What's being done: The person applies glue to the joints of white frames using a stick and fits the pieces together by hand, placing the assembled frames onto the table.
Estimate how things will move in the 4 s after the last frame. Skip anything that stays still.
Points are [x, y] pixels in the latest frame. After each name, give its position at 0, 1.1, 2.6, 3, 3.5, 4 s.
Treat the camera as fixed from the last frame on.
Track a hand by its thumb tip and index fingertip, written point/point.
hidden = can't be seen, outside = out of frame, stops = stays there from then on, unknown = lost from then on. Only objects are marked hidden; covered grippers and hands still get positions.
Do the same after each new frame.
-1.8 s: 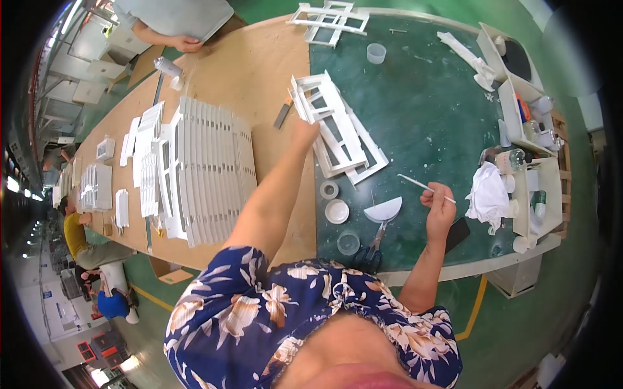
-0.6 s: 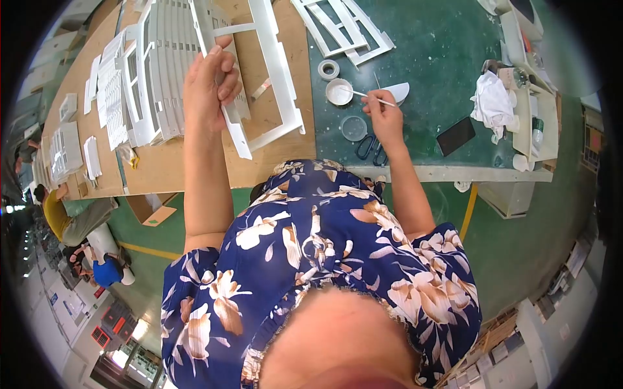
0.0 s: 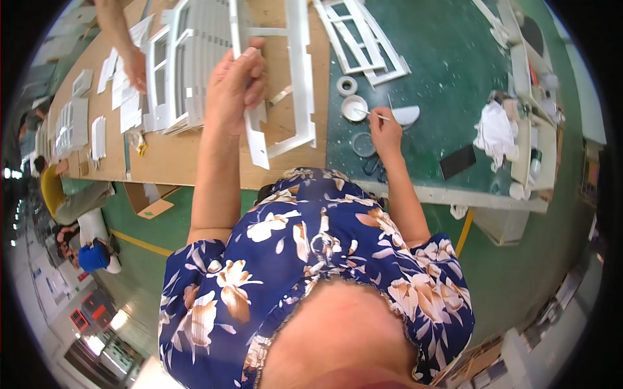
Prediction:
thin white glue stick: [372, 114] [435, 156] [333, 171] [343, 178] [346, 170] [346, 169]
white rectangular plastic frame: [273, 58] [237, 92] [202, 115] [200, 115] [204, 121] [206, 118]
left hand: [247, 51]/[261, 42] [183, 37]/[211, 14] [152, 63]/[182, 29] [151, 64]/[181, 29] [155, 69]/[186, 31] [155, 64]/[191, 26]
right hand: [373, 114]/[374, 113] [465, 167]/[450, 150] [322, 166]/[326, 165] [343, 174]/[342, 173] [349, 164]/[341, 161] [346, 165]/[339, 162]

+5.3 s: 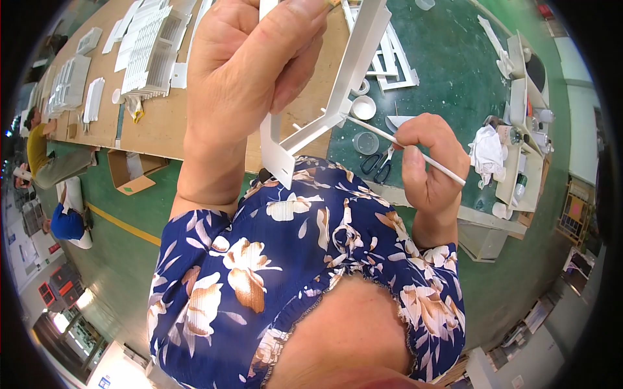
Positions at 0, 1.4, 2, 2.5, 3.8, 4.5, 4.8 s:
thin white glue stick: [407, 147] [560, 136] [510, 126] [412, 112] [421, 115] [403, 106] [401, 105]
white rectangular plastic frame: [323, 53] [383, 6] [335, 68] [290, 95] [306, 97] [309, 110] [310, 109]
left hand: outside [350, 19]/[368, 20] [308, 35]/[321, 57] [276, 62]/[285, 79] [299, 72]/[299, 89] [314, 83]/[310, 100] [318, 83]/[312, 102]
right hand: [410, 147]/[405, 140] [564, 142]/[556, 117] [524, 135]/[517, 123] [418, 111]/[413, 110] [431, 117]/[426, 114] [403, 102]/[401, 103] [400, 102]/[399, 102]

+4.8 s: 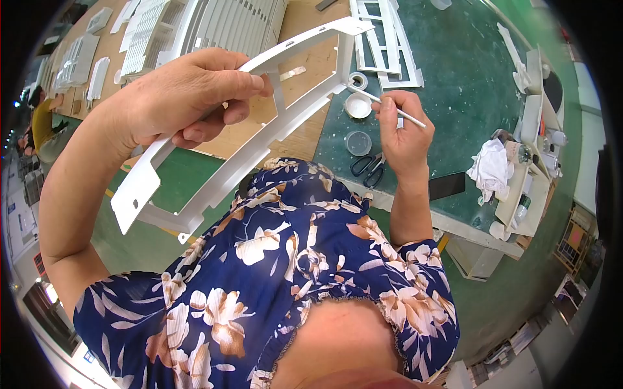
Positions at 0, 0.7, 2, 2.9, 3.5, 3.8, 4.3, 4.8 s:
thin white glue stick: [386, 105] [395, 113] [386, 108] [384, 108] [403, 117] [389, 118] [389, 122] [385, 123]
white rectangular plastic frame: [258, 107] [262, 108] [266, 109] [267, 113] [266, 116] [268, 120] stops
left hand: [264, 78]/[266, 98] [266, 78]/[268, 97] [270, 83]/[270, 102] [263, 82]/[264, 101] [267, 85]/[269, 103] [273, 91]/[274, 107] [269, 95]/[273, 112] [276, 95]/[278, 113]
right hand: [385, 101]/[385, 101] [397, 111]/[395, 110] [384, 105]/[383, 104] [386, 105]/[385, 107] [405, 112]/[402, 114] [392, 114]/[390, 114] [392, 118]/[389, 120] [385, 120]/[386, 120]

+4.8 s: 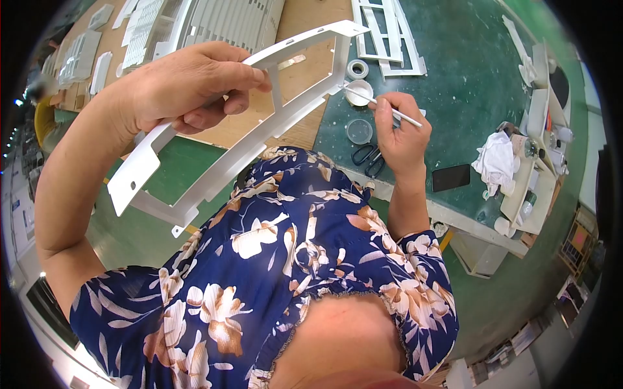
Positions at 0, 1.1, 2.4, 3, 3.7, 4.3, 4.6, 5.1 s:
thin white glue stick: [382, 105] [395, 111] [491, 136] [465, 110] [464, 117] [472, 111] [467, 129] [464, 87]
white rectangular plastic frame: [257, 102] [259, 101] [219, 10] outside [130, 66] [204, 64] [201, 58] [185, 76]
left hand: [260, 73]/[265, 93] [263, 72]/[267, 91] [92, 12]/[146, 5] outside [114, 73]/[122, 68] [175, 65]/[181, 65] [183, 54]/[180, 56] [334, 18]/[333, 23]
right hand: [381, 102]/[382, 102] [399, 113]/[400, 109] [497, 143]/[494, 137] [474, 115]/[469, 110] [472, 119]/[469, 117] [479, 111]/[476, 108] [476, 132]/[474, 129] [472, 86]/[466, 85]

